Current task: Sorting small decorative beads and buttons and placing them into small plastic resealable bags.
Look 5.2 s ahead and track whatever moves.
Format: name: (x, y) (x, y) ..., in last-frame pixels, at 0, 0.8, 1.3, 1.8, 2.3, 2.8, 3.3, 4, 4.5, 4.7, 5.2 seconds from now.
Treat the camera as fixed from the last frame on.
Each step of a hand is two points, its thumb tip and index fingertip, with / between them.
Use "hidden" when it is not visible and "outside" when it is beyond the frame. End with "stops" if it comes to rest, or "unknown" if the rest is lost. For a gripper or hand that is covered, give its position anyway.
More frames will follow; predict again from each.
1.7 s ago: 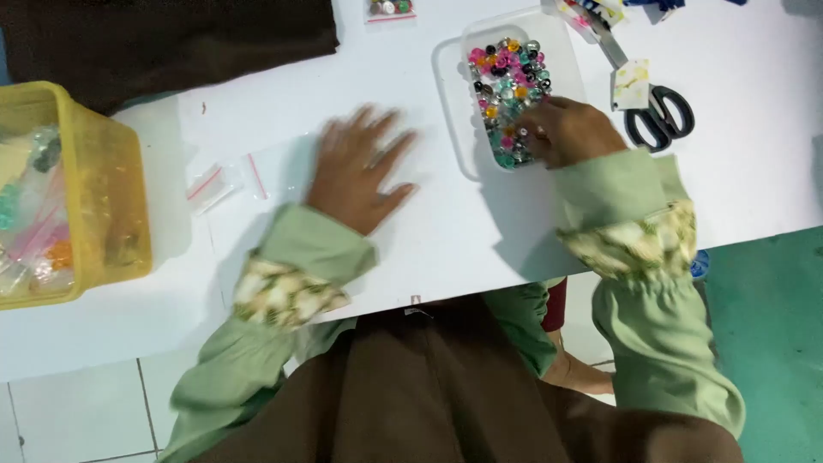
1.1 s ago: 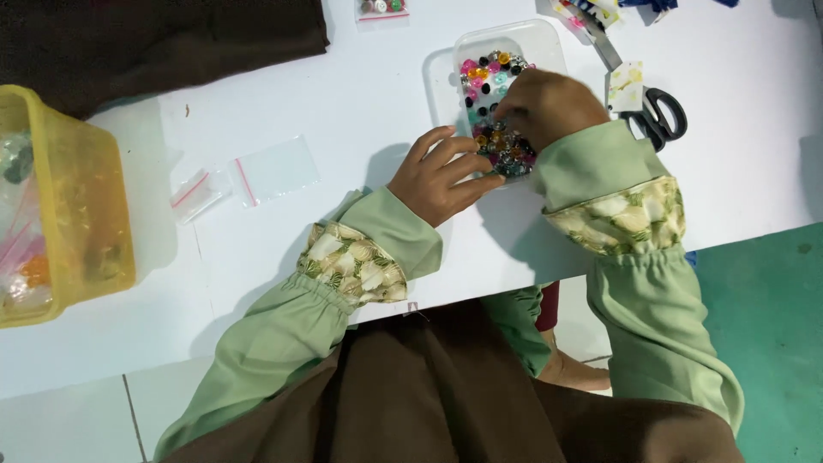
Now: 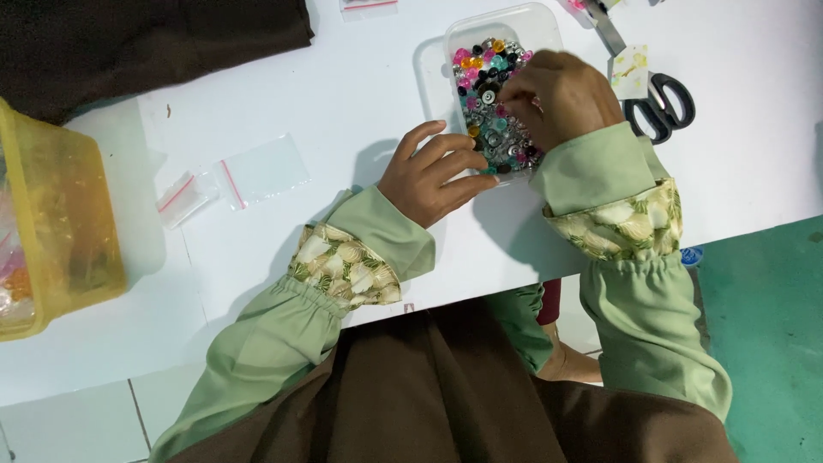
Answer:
round silver button: hidden hidden hidden hidden hidden hidden (379, 124) (337, 128) (341, 132) stops
round silver button: hidden hidden (546, 93) (559, 95) (558, 94) (555, 91) (495, 117) (359, 144) stops
left hand: (491, 171)/(493, 178) (489, 174)/(495, 182) (496, 99)/(514, 87) (515, 85)/(526, 78) (517, 107)/(522, 101) (523, 110)/(535, 103) (379, 126)/(391, 123) (331, 133)/(332, 122) stops
right hand: (512, 96)/(506, 100) (501, 139)/(497, 135) (550, 97)/(560, 92) (563, 100)/(571, 91) (564, 99)/(571, 89) (562, 97)/(567, 85) (489, 134)/(489, 117) (364, 148)/(344, 131) (360, 135)/(352, 135) (358, 140)/(348, 145) (343, 136)/(336, 121)

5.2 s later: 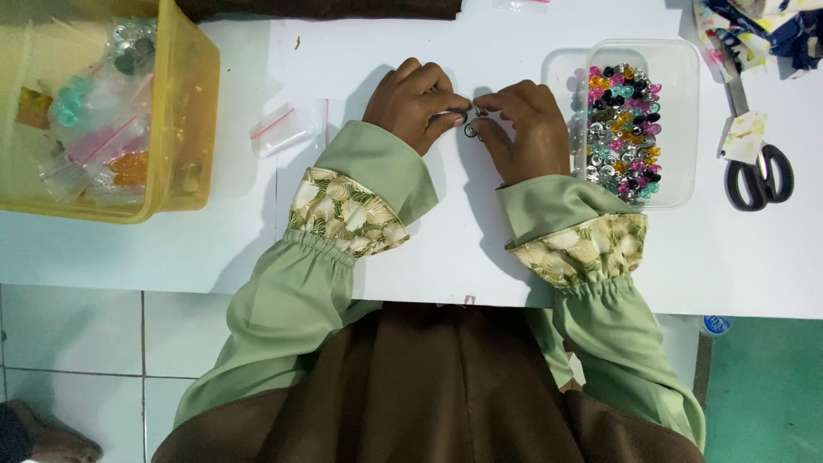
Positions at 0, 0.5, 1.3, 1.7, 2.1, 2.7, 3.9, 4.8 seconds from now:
round silver button: (462, 114) (462, 117) (464, 117) (464, 117) (464, 117) (464, 117) (449, 121) (448, 135)
round silver button: (481, 112) (481, 120) hidden hidden hidden (461, 117) (461, 117) (462, 128)
left hand: (460, 116)/(465, 105) (462, 115)/(467, 104) (572, 146)/(587, 116) (605, 107)/(604, 133) (623, 138)/(634, 142) (601, 138)/(609, 159) (453, 113)/(461, 117) (468, 152)/(476, 118)
right hand: (479, 119)/(480, 103) (494, 111)/(485, 105) (684, 141)/(675, 128) (660, 140)/(652, 120) (671, 150)/(665, 139) (652, 171)/(650, 161) (487, 135)/(488, 124) (498, 132)/(495, 119)

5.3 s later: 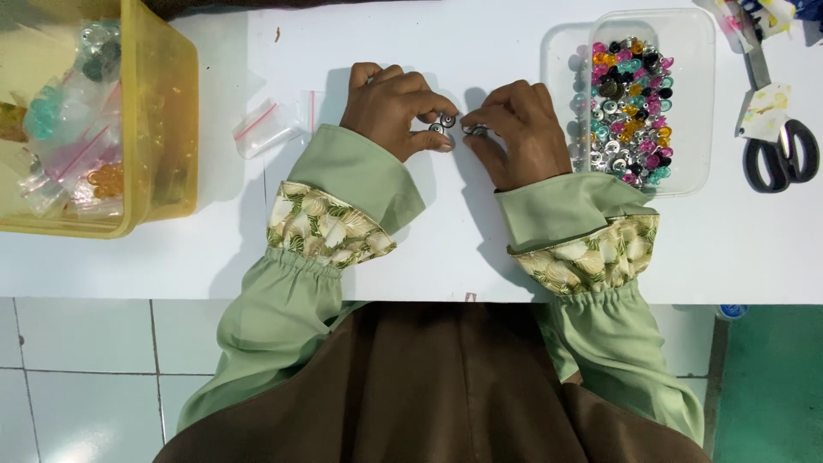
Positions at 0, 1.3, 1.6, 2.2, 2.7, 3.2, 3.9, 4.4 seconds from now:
clear zip bag with red seal: (324, 112) (324, 112) (324, 112) (324, 112) (324, 112) (348, 111) (446, 84) (428, 59)
round silver button: (435, 129) (460, 122) stops
round silver button: (446, 120) (474, 121) stops
left hand: (450, 147)/(452, 118) (469, 144)/(467, 117) (471, 145)/(468, 118) (469, 145)/(465, 118) (445, 119)/(443, 76) (295, 112)/(322, 76) (427, 86)/(438, 45) (398, 51)/(403, 43)
right hand: (471, 131)/(466, 119) (487, 134)/(485, 107) (487, 131)/(481, 109) (481, 132)/(477, 112) (472, 130)/(474, 104) (359, 166)/(346, 132) (454, 119)/(451, 119) (514, 92)/(504, 80)

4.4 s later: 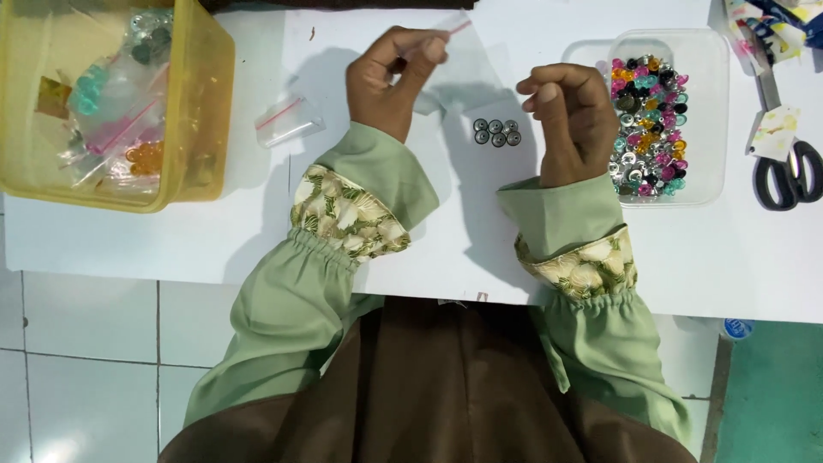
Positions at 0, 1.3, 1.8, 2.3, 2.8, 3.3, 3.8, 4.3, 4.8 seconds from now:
clear zip bag with red seal: (457, 62) (341, 60) stops
round silver button: hidden hidden hidden hidden hidden hidden hidden (641, 107) (566, 108)
left hand: (441, 45)/(444, 39) (527, 103)/(545, 69) (611, 218)/(647, 201) (632, 199)/(652, 192) (631, 193)/(653, 192) (629, 202)/(655, 193) (628, 198)/(651, 195) (627, 199)/(653, 194) (621, 203)/(625, 205)
right hand: (550, 86)/(539, 77) (654, 118)/(637, 85) (636, 132)/(639, 96) (694, 76)/(685, 66) (644, 102)/(650, 85) (668, 101)/(663, 93) (651, 105)/(655, 86) (656, 105)/(667, 96) (580, 92)/(591, 105)

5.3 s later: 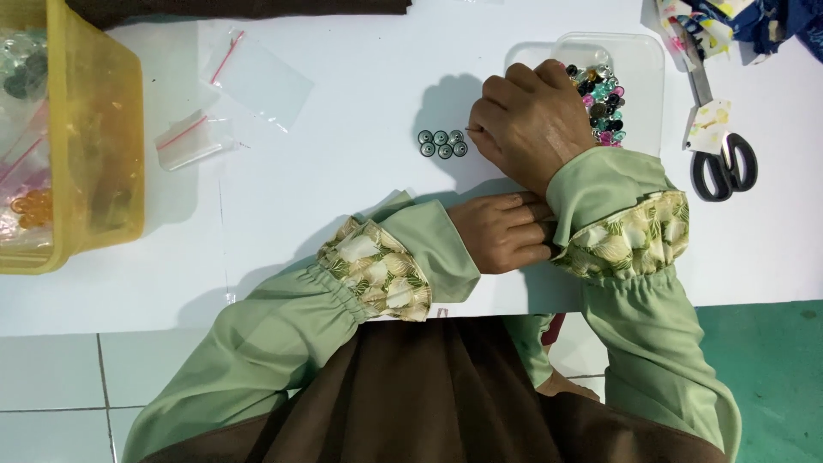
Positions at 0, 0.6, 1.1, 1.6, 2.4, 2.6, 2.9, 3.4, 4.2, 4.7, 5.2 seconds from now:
left hand: (551, 239)/(548, 243) (553, 245)/(548, 245) (553, 241)/(549, 245) (559, 212)/(582, 207) (563, 213)/(592, 208) (564, 211)/(593, 206) (563, 212)/(590, 207) (562, 214)/(590, 208) (557, 214)/(585, 207) (561, 211)/(590, 207) (563, 212)/(590, 208)
right hand: (483, 107)/(489, 121) (478, 158)/(494, 145) (471, 142)/(479, 142) (623, 124)/(584, 68) (620, 150)/(607, 118) (601, 141)/(587, 118) (627, 129)/(609, 114) (624, 156)/(621, 133) (604, 166)/(590, 138) (623, 134)/(603, 118) (598, 151)/(587, 139)

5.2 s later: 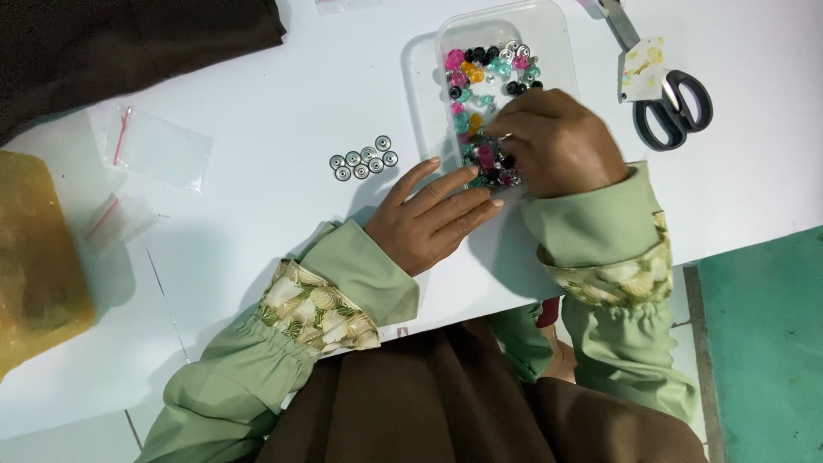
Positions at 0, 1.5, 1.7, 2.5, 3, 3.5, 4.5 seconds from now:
right hand: (509, 134)/(489, 126) (484, 111)/(469, 99) (490, 108)/(485, 100) (482, 99)/(472, 99) (505, 152)/(483, 153) (540, 94)/(501, 81) (538, 97)/(511, 76)

